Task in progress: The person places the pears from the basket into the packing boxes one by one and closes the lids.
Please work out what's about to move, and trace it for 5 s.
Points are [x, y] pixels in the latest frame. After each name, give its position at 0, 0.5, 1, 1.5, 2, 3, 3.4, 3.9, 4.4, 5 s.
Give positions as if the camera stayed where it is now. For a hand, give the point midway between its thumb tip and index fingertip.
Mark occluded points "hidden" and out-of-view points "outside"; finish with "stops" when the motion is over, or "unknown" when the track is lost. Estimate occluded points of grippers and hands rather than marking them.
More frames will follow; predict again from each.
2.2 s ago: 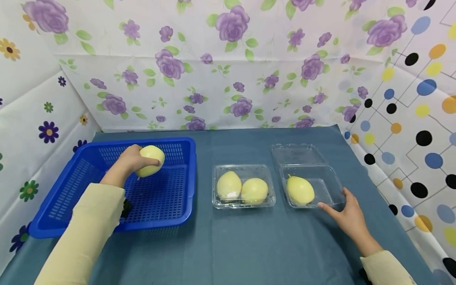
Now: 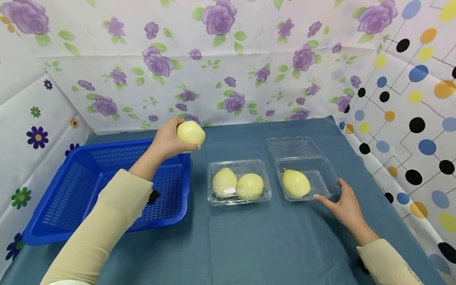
pale yellow pear: [190, 135] [209, 132] [226, 133] [244, 137] [262, 147] [286, 156] [298, 163] [312, 170] [320, 173] [323, 173]
left hand: [190, 134] [209, 132] [225, 134] [243, 137] [260, 147] [284, 156] [294, 162] [308, 168] [317, 172] [319, 172]

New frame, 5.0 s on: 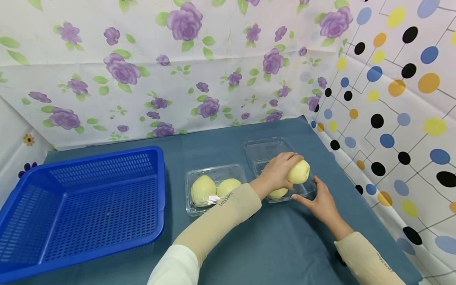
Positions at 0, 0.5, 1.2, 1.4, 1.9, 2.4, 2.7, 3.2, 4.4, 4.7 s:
pale yellow pear: [298, 172] [301, 176] [302, 180] [298, 184] [296, 183] [296, 183] [293, 182] stops
clear plastic clamshell box: [284, 172] [284, 172] [284, 172] [284, 172] [284, 172] [284, 172] [284, 172] [284, 172] [284, 172] [272, 176]
left hand: [294, 171] [297, 175] [299, 179] [297, 181] [294, 181] [292, 180] [285, 175] [267, 152] [238, 142] unknown

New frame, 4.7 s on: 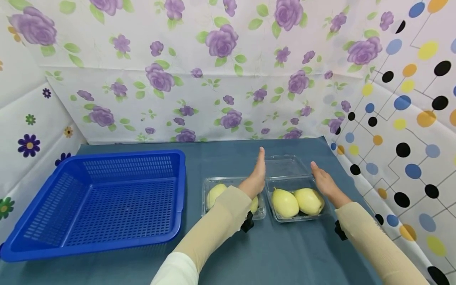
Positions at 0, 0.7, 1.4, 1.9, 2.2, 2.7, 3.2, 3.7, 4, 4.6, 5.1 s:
clear plastic clamshell box: [291, 191] [292, 189] [293, 188] [295, 188] [296, 187] [300, 189] [302, 190] [303, 192] [302, 193] [303, 196] [303, 196]
right hand: [307, 164] [309, 163] [315, 161] [316, 158] [316, 157] [322, 159] [327, 161] [327, 164] [329, 169] [331, 181] [331, 188]

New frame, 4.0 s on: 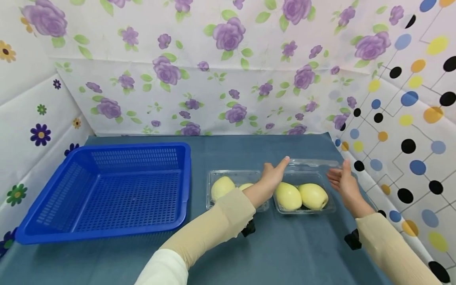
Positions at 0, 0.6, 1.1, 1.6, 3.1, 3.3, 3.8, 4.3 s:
left hand: [273, 160] [279, 175] [277, 182] [280, 191] [280, 206] [281, 207] stops
right hand: [333, 165] [335, 177] [335, 183] [334, 193] [324, 203] [324, 204] [325, 207] [326, 208]

